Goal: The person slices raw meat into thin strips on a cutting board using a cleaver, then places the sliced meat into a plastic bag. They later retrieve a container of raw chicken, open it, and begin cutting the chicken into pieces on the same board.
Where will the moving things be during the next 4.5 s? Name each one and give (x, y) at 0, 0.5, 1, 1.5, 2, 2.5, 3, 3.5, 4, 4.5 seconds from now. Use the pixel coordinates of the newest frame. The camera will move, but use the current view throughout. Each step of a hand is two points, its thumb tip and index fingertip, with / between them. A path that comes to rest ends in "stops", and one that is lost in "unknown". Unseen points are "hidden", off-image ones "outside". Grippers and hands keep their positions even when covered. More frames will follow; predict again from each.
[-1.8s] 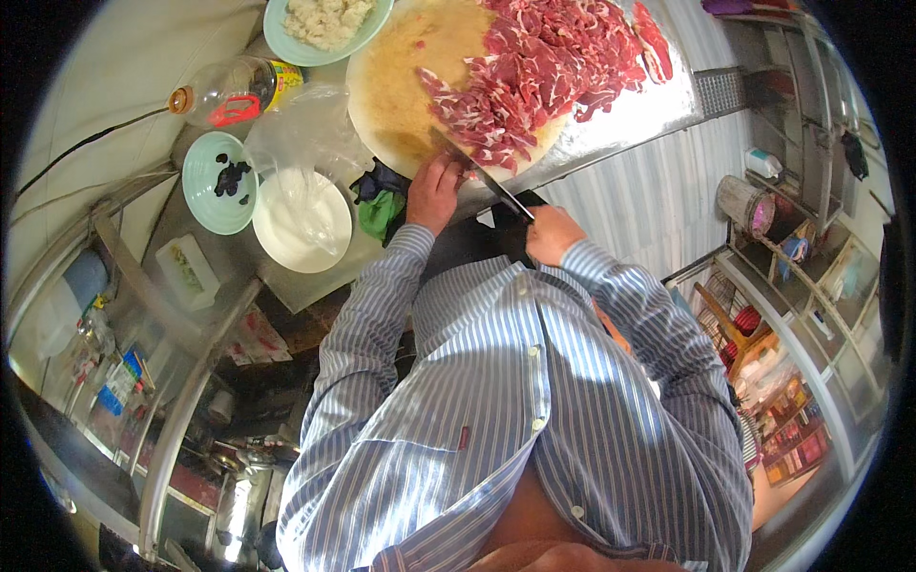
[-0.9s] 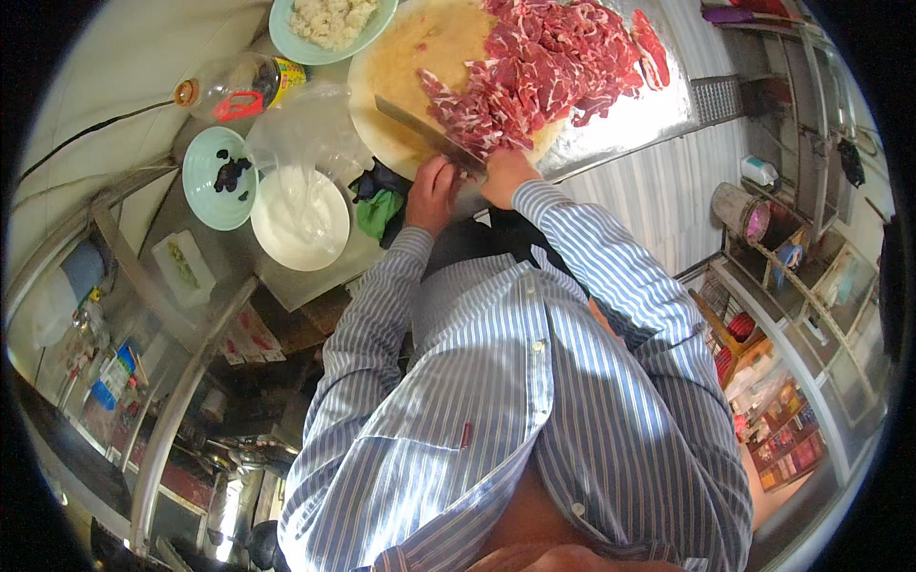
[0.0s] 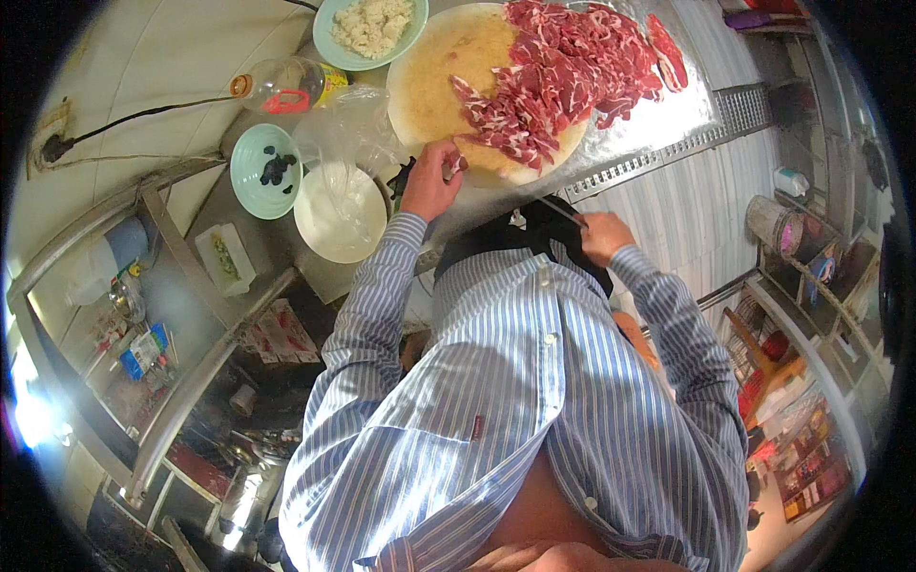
steel cleaver with red handle: (537, 197) (475, 150) (507, 135) (506, 137) (510, 156) (521, 177) (513, 178) (502, 174) (482, 153) (511, 171)
small chunk of raw meat: (454, 166) (466, 173) (474, 164) (459, 182) (495, 172) (492, 173) (488, 170) (485, 175) (485, 170) (491, 172)
left hand: (462, 174)/(450, 148) (472, 181)/(462, 159) (479, 174)/(473, 158) (471, 192)/(458, 184) (496, 157)/(497, 159) (490, 153)/(493, 153) (485, 151)/(490, 150) (487, 154)/(490, 153) stops
right hand: (585, 232)/(578, 224) (514, 202)/(518, 192) (546, 192)/(550, 184) (544, 190)/(547, 182) (550, 209)/(549, 201) (560, 228)/(553, 210) (560, 236)/(553, 218) (552, 240)/(551, 221) (532, 215)/(532, 207) (549, 224)/(540, 210)

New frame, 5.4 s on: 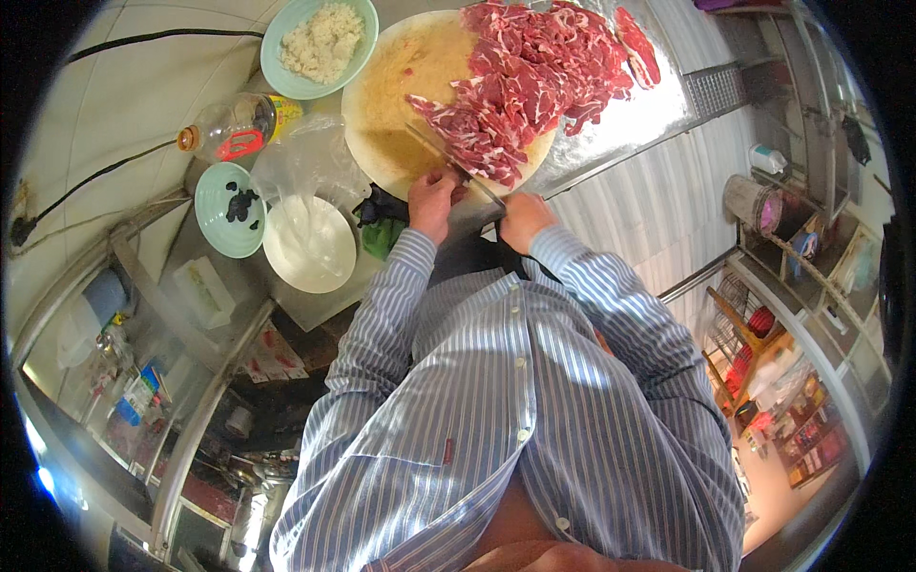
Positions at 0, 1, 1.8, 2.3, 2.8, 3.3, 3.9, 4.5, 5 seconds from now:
steel cleaver with red handle: (458, 167) (465, 169) (459, 175) (442, 170) (431, 164) (450, 173) (461, 165) (472, 177) (473, 180)
right hand: (507, 221)/(505, 214) (520, 226)/(517, 216) (509, 231)/(507, 223) (499, 233)/(496, 219) (484, 228)/(489, 217) (503, 229)/(504, 223) (504, 211)/(508, 204) (527, 234)/(526, 230) (529, 236)/(524, 229)

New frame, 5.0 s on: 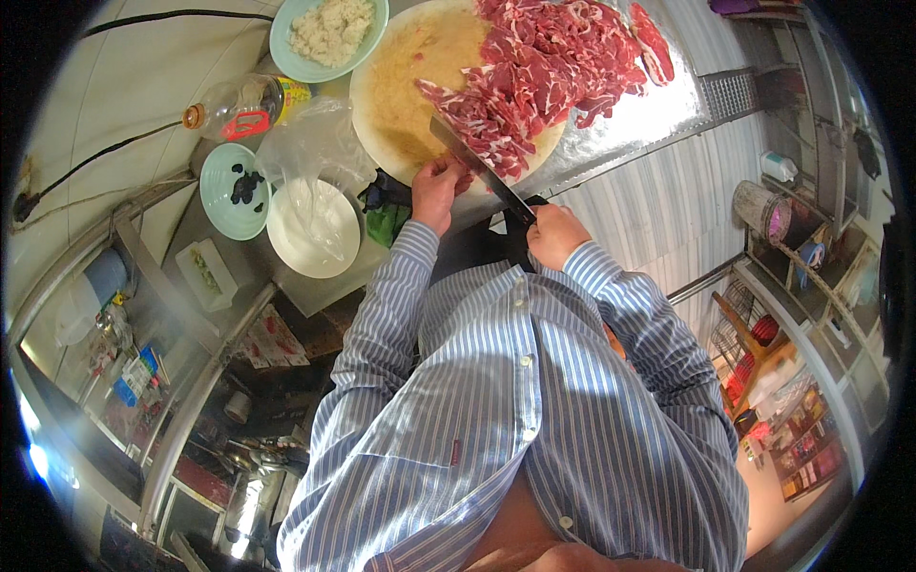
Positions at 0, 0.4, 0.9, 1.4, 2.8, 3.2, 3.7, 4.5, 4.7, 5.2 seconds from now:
steel cleaver with red handle: (481, 169) (477, 166) (463, 158) (476, 166) (466, 158) (503, 195) (525, 85) (511, 196) (507, 195) (503, 185)
pile of sliced raw meat: (537, 74) (537, 74) (537, 74) (537, 74) (537, 74) (537, 74) (561, 54) (518, 135) stops
small chunk of raw meat: (461, 179) (461, 179) (461, 176) (462, 176) (450, 182) (413, 154) (430, 164) (469, 171) stops
left hand: (454, 160)/(459, 160) (456, 159)/(460, 158) (461, 160)/(459, 163) (463, 162)/(464, 160) (454, 190)/(448, 167) (417, 164)/(408, 145) (432, 173)/(431, 158) (458, 182)/(463, 172) (458, 182)/(467, 173) (461, 181)/(471, 173)
right hand: (535, 228)/(531, 221) (530, 229)/(529, 222) (506, 219)/(508, 212) (516, 229)/(514, 218) (504, 220)/(506, 212) (549, 240)/(545, 230) (570, 133)/(573, 127) (502, 239)/(505, 255) (498, 237)/(501, 253) (497, 227)/(502, 243)

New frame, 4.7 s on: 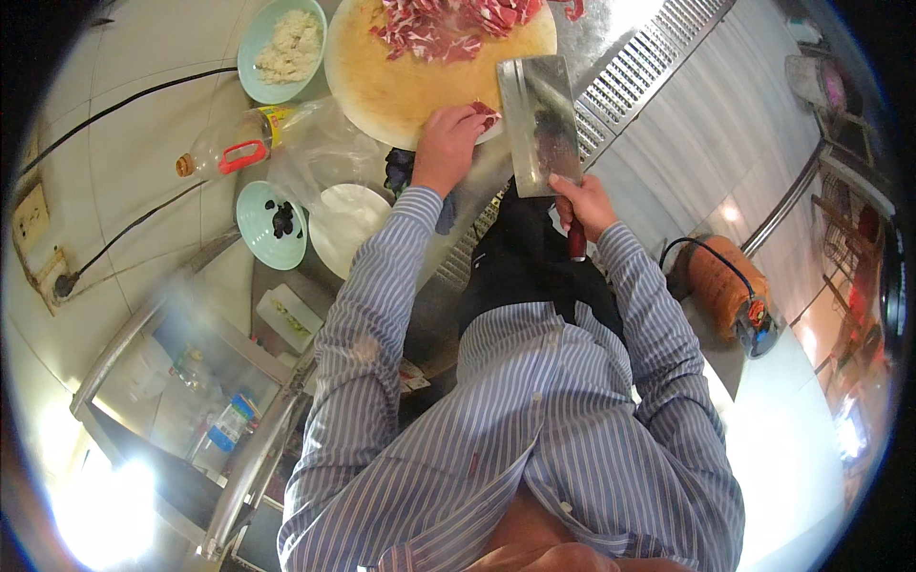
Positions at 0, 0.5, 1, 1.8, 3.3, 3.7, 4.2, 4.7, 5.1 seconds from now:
steel cleaver with red handle: (541, 127) (531, 117) (527, 128) (518, 122) (503, 138) (488, 142) (477, 156) (484, 9) outside
small chunk of raw meat: (484, 116) (486, 116) (486, 118) (483, 119) (474, 125) (471, 126) (440, 141) (484, 91) hidden
left hand: (478, 131)/(482, 118) (480, 129)/(487, 116) (479, 130)/(480, 122) (474, 130)/(477, 122) (470, 136)/(473, 127) (480, 140)/(470, 130) (436, 131)/(421, 112) (497, 104)/(469, 73) (492, 113)/(482, 114)
right hand: (551, 178)/(563, 196) (544, 167)/(558, 183) (538, 178)/(557, 199) (527, 183)/(539, 202) (524, 187)/(540, 204) (518, 190)/(536, 204) (569, 196)/(565, 181) (625, 95)/(610, 59) (675, 48)/(655, 2)

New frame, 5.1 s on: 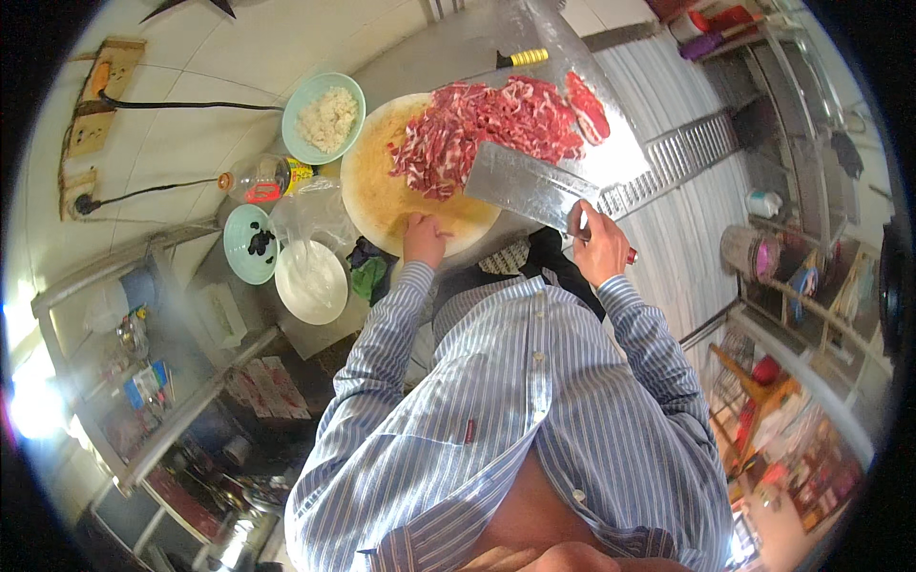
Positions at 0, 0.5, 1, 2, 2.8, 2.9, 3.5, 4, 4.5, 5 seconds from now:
steel cleaver with red handle: (532, 189) (557, 158) (595, 122) (323, 225) stops
clear plastic bag: (311, 223) (311, 223) (311, 223) (243, 250) (737, 223) (748, 226) (676, 141) (605, 81) (614, 96) (635, 107)
pile of sliced raw meat: (479, 129) (479, 129) (479, 129) (479, 129) (479, 129) (479, 129) (509, 136) (486, 145) (528, 135) (543, 120)
large slice of raw meat: (587, 107) (587, 107) (587, 107) (587, 107) (589, 120) (579, 130) (525, 154) (462, 157) (523, 157) hidden
left hand: (441, 233)/(434, 231) (518, 188)/(514, 155) (480, 182)/(444, 161) (358, 255)/(319, 217) (589, 140)/(602, 110) (568, 153)/(591, 123) (495, 141)/(523, 140) (434, 159)/(399, 146) (525, 119)/(482, 106) (592, 140)/(589, 105)
right hand: (581, 237)/(583, 204) (614, 181)/(616, 172) (655, 150)/(659, 142) (401, 246)/(394, 207) (749, 251)/(746, 243) (741, 246)/(738, 239) (639, 172)/(655, 134) (548, 103)/(550, 96) (563, 105)/(564, 113) (597, 116)/(583, 118)

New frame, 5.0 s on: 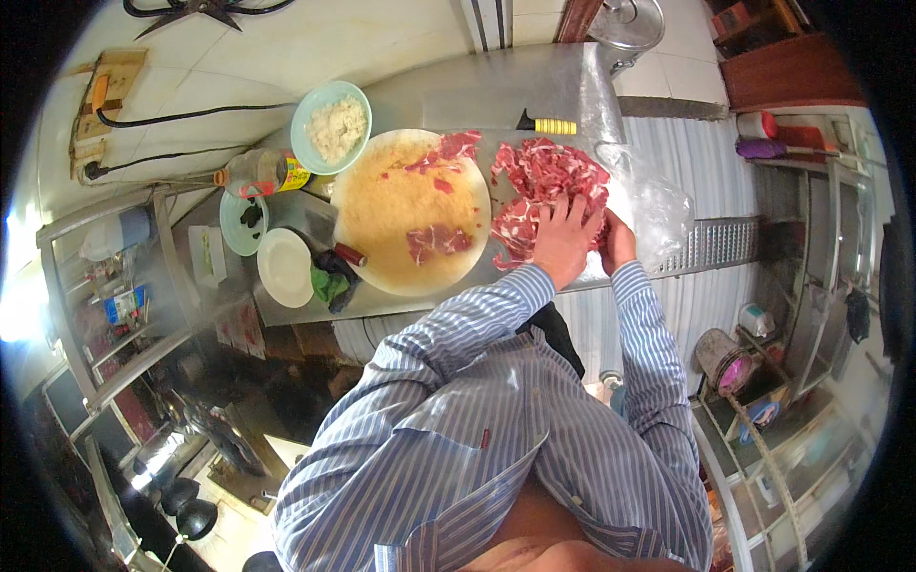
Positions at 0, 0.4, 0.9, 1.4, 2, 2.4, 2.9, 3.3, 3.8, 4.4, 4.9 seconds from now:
clear plastic bag: (648, 214) (655, 188) (649, 158) (612, 58) (700, 145) (719, 270) (686, 302) (692, 267) (678, 268) (662, 259) (681, 221)
pile of sliced raw meat: (548, 193) (540, 188) (543, 201) (543, 201) (543, 201) (543, 201) (543, 201) (550, 197) (541, 214) stops
yellow-handled scraper: (548, 126) (548, 126) (548, 126) (558, 99) (574, 93) stops
left hand: (581, 241)/(594, 205) (566, 233)/(577, 190) (501, 148)/(488, 141) (478, 188)/(472, 180) (465, 141)/(470, 124) (504, 129)/(500, 107) (414, 216)/(399, 218) (547, 196)/(512, 179) (480, 189)/(471, 164) (472, 197)/(474, 181) (622, 205)/(622, 152)
right hand: (604, 209)/(590, 205) (622, 197)/(614, 195) (603, 155)/(607, 139) (573, 110)/(573, 92) (717, 202)/(724, 189) (721, 312)/(728, 298) (723, 313)/(725, 298) (718, 291)/(717, 274) (726, 274)/(723, 255) (724, 283)/(721, 263) (703, 285)/(686, 240)

